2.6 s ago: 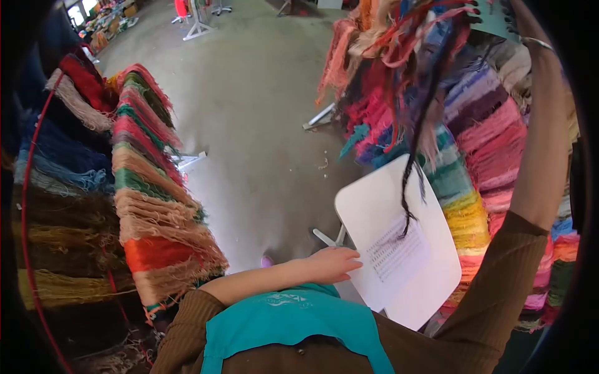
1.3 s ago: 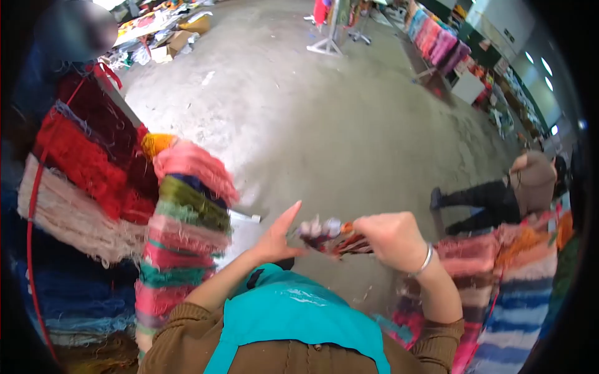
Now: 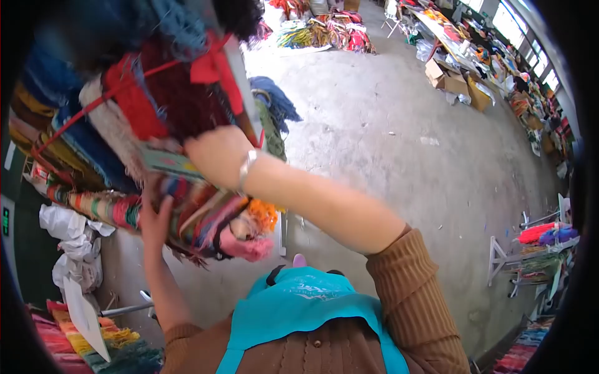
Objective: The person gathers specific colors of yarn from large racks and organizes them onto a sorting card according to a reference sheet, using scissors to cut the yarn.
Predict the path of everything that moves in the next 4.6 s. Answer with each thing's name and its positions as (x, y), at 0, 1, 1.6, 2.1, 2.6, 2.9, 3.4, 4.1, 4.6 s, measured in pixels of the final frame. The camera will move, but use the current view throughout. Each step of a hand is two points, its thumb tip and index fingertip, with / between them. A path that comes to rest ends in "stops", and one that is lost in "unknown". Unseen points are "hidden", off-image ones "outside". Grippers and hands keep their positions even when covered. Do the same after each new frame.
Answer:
green sorting card threaded with yarn: (176, 168) hidden hidden hidden hidden hidden hidden (210, 179) (210, 179)
empty green sorting card: hidden (152, 98) (152, 98) (152, 98) (153, 100) (148, 95) (252, 97) (300, 183) (259, 232)
left hand: (166, 199)/(151, 179) (227, 99)/(209, 107) (221, 116)/(210, 128) (176, 103)/(165, 110) (156, 123)/(147, 131) (156, 138)/(149, 146) (233, 118)/(222, 127) (261, 113)/(235, 120) (405, 291)/(406, 293)
right hand: (200, 163)/(202, 156) (307, 87)/(306, 89) (248, 86)/(249, 88) (179, 79)/(174, 79) (160, 97)/(148, 99) (155, 88)/(149, 88) (250, 95)/(249, 94) (303, 162)/(300, 162) (295, 221)/(292, 219)

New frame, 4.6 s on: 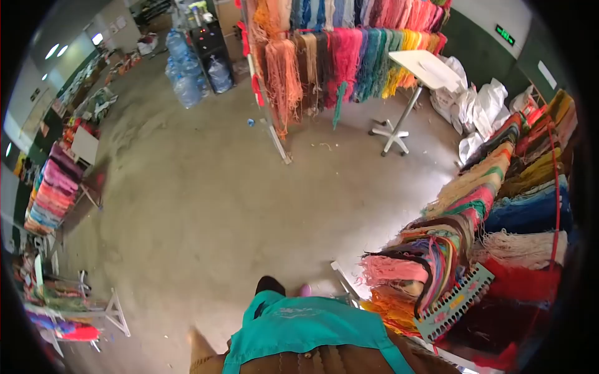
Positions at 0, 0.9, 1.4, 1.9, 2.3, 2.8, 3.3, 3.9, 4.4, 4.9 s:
empty green sorting card: (376, 278) (386, 119) (428, 119) (459, 114) (467, 103) (442, 71) stops
printed reference sheet: (436, 71) (436, 71) (436, 71) (436, 71) (432, 65) stops
left hand: (211, 293)/(208, 291) (373, 111)/(375, 114) (418, 110)/(414, 110) (446, 87)/(446, 85) (430, 75)/(429, 73) (422, 68)/(420, 66) (383, 49)/(381, 52) (376, 79)/(374, 83) (393, 92)/(390, 93) (393, 76)/(391, 78)
right hand: (351, 306)/(353, 305) (390, 126)/(387, 128) (444, 109)/(455, 102) (463, 115)/(464, 115) (468, 101)/(469, 102) (446, 69)/(447, 66) (435, 63)/(433, 64) (439, 73)/(438, 73) (432, 66)/(432, 66) (426, 77)/(424, 77)

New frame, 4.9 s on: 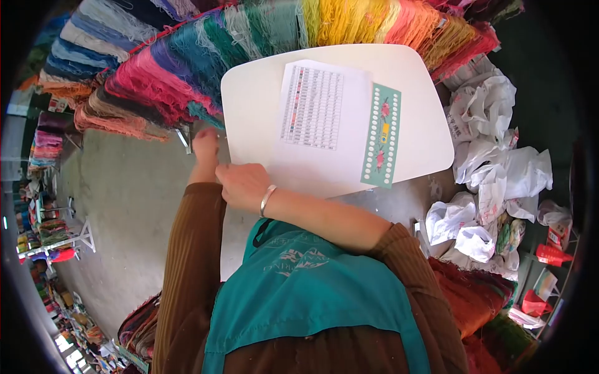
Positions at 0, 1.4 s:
empty green sorting card: (382, 135) (386, 119)
printed reference sheet: (321, 122) (328, 109)
left hand: (214, 132)/(216, 132) (335, 128)/(335, 105)
right hand: (228, 185)/(228, 182) (375, 148)/(381, 126)

